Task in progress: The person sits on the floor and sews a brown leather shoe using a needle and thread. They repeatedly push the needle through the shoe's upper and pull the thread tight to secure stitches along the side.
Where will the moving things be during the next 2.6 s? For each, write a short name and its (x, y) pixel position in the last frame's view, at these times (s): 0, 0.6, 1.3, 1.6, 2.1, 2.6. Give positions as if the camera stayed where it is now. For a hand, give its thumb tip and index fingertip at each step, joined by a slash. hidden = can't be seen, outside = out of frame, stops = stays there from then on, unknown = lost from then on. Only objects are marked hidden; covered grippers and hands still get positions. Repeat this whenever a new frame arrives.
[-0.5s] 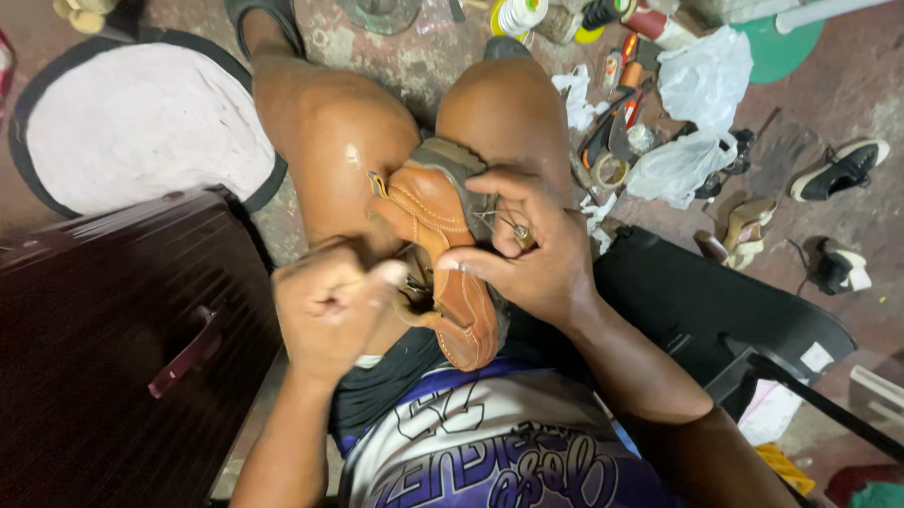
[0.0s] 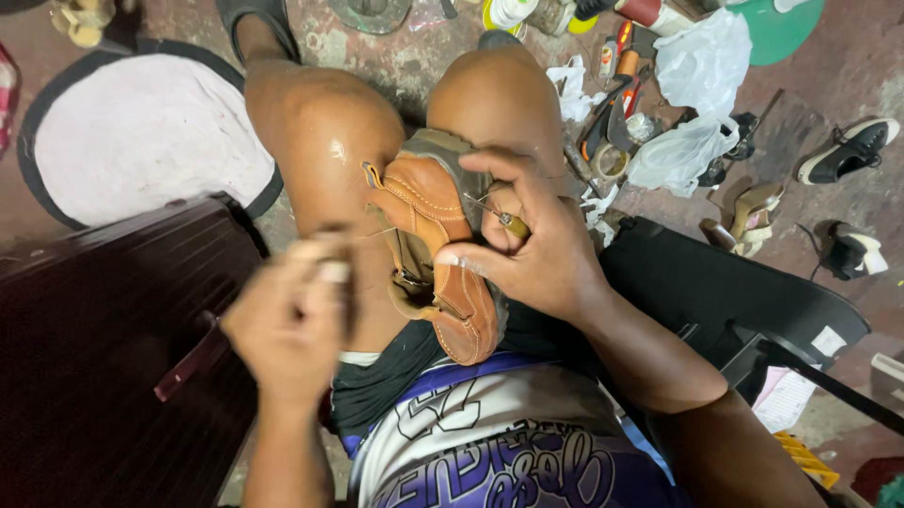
brown leather shoe: (441, 247) (446, 254) (450, 259) (443, 251) (476, 261) (453, 257)
thin sewing thread: (376, 233) (346, 210) hidden hidden hidden (358, 226)
left hand: (313, 256)/(309, 237) (414, 245)/(396, 276) (418, 247)/(409, 240) (424, 255)/(415, 264) (328, 261)/(337, 258) (421, 269)/(418, 249)
right hand: (446, 256)/(473, 159) (469, 271)/(511, 170) (474, 217)/(478, 221) (434, 214)/(457, 224) (485, 196)/(482, 210) (589, 205)/(575, 176)

